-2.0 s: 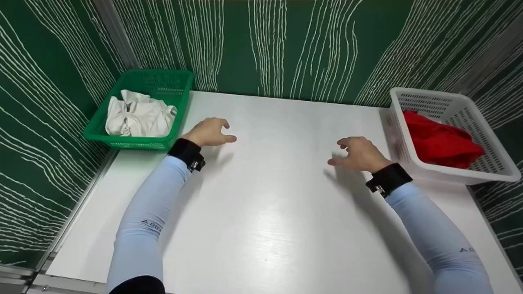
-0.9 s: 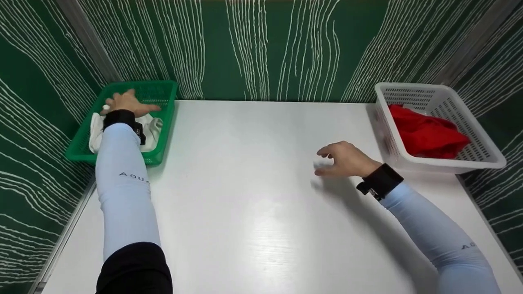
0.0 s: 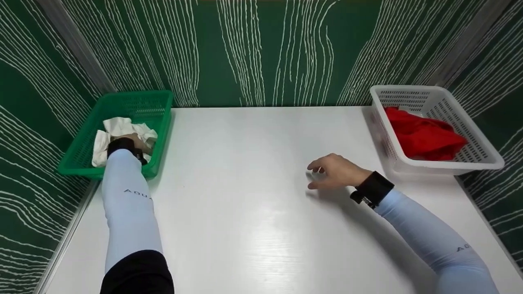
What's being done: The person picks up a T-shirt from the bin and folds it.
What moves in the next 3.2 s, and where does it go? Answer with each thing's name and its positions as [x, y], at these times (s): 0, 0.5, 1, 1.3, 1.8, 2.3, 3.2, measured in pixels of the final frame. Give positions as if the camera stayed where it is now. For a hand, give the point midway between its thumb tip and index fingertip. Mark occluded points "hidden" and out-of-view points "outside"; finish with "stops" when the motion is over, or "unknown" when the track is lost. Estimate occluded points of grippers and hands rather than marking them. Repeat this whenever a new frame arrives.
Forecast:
white T-shirt with black print: [124, 137] [121, 135] [124, 115] [139, 105] [197, 102] [248, 146] [268, 128]
left hand: [153, 140] [143, 136] [140, 103] [157, 91] [221, 91] [275, 148] [242, 116]
right hand: [319, 178] [320, 176] [319, 172] [316, 167] [306, 160] [303, 153] [346, 100]

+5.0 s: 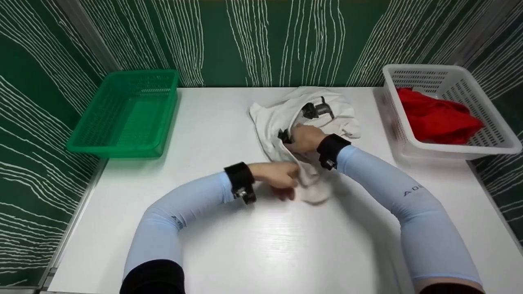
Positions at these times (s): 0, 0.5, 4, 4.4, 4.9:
white T-shirt with black print: [304, 131] [296, 136] [278, 140] [280, 140] [282, 143]
right hand: [301, 146] [327, 136] [329, 144] [334, 159] [358, 186]

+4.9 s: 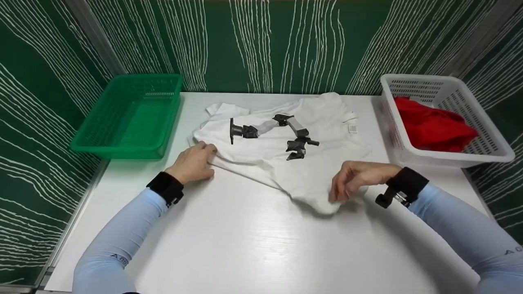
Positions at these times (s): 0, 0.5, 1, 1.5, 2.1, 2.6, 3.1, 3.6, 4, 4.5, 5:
white T-shirt with black print: [282, 147] [283, 151] [283, 151] [284, 150] [278, 154] [280, 156] [280, 161] stops
left hand: [222, 159] [221, 155] [208, 145] [225, 134] [223, 178] [236, 166] [223, 120] [227, 115] [209, 93] [224, 124] [224, 125]
right hand: [355, 190] [356, 177] [364, 171] [364, 170] [360, 171] [355, 174] [335, 148] [331, 152] [331, 152] [334, 161] [352, 106]

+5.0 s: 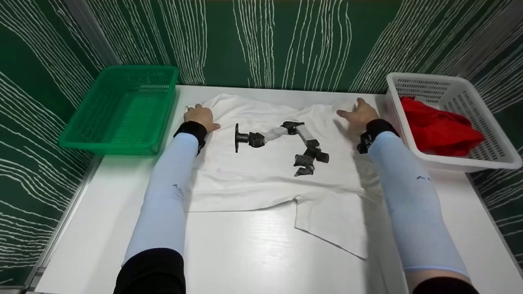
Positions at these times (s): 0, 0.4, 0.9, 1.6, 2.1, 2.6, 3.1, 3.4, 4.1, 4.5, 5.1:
white T-shirt with black print: [282, 160] [281, 159] [281, 160] [280, 159] [279, 158] [278, 159] [277, 157] [276, 155] [276, 148] [277, 147] [275, 153]
left hand: [223, 122] [224, 122] [224, 122] [221, 120] [238, 116] [244, 125] [244, 123] [245, 114] [247, 114] [215, 189] [193, 168]
right hand: [356, 105] [350, 109] [344, 122] [363, 90] [343, 124] [319, 107] [323, 81] [324, 107] [333, 130] [362, 190] [363, 194]

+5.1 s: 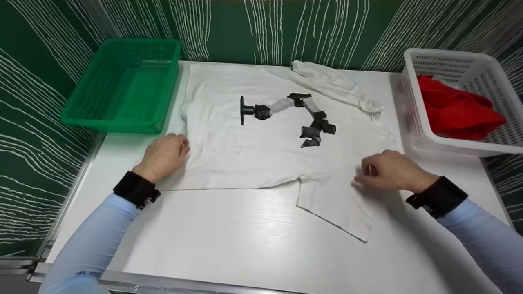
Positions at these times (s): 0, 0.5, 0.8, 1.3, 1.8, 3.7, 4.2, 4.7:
white T-shirt with black print: [282, 135] [283, 135] [283, 135] [282, 134] [282, 135] [283, 117] stops
left hand: [198, 149] [197, 138] [204, 126] [210, 119] [206, 132] [198, 100] [188, 114] [189, 123]
right hand: [372, 178] [370, 154] [370, 154] [370, 155] [369, 155] [370, 104] [385, 132] [389, 133]

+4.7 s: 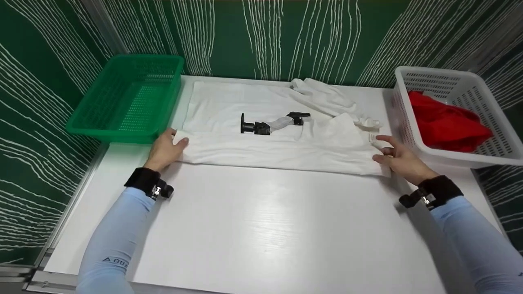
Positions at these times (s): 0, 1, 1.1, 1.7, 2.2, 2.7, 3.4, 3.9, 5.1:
left hand: [191, 134] [294, 154] [290, 153] [199, 142] [241, 150] [246, 150] [246, 149] [246, 149] [221, 157]
right hand: [383, 145] [297, 160] [297, 161] [369, 166] [353, 156] [365, 136] [369, 122] [320, 122] [369, 173]

